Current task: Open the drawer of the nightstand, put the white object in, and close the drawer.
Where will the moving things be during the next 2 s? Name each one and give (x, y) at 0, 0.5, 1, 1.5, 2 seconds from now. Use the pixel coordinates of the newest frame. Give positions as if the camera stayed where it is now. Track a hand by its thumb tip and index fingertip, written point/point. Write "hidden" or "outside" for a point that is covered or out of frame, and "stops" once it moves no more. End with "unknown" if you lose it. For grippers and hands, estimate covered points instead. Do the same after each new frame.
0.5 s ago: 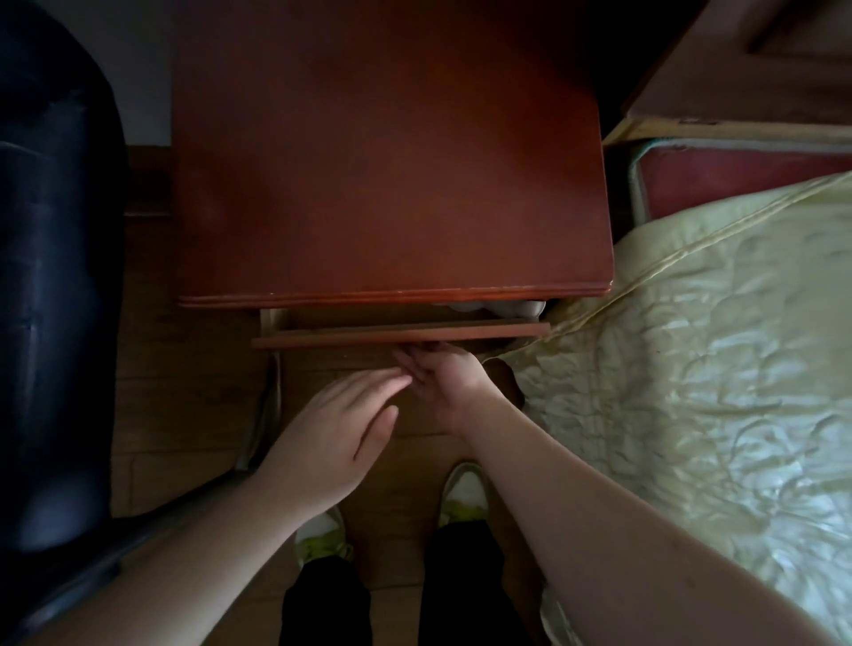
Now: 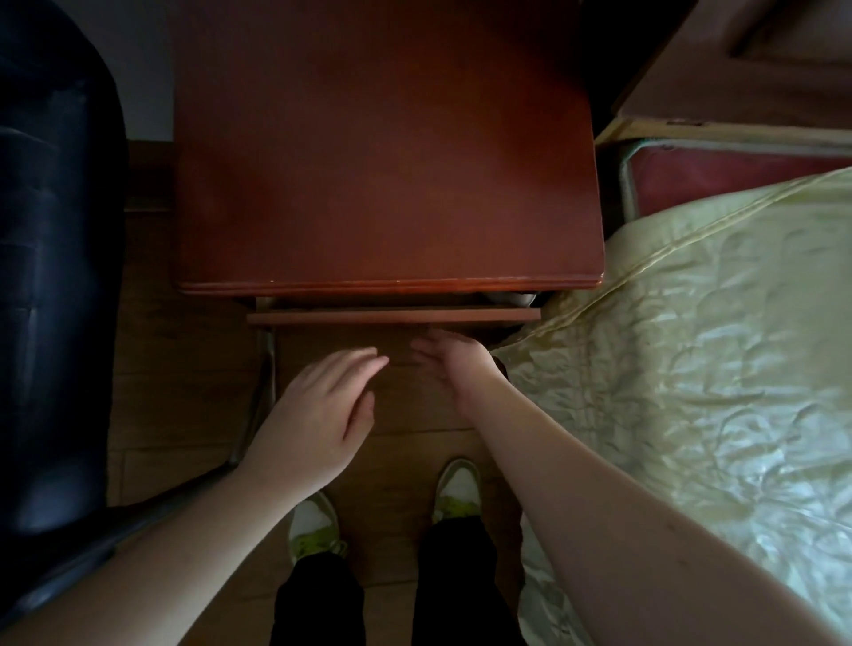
wooden nightstand drawer: (394, 316) (399, 314) (397, 320) (395, 320) (382, 299)
left hand: (373, 392)/(386, 353) (374, 349)/(375, 298) (368, 366)/(377, 314) (332, 359)/(330, 329) (328, 320)/(317, 280)
right hand: (434, 344)/(426, 331) (514, 319)/(517, 288) (468, 335)/(476, 291) (471, 362)/(486, 330) (461, 325)/(472, 284)

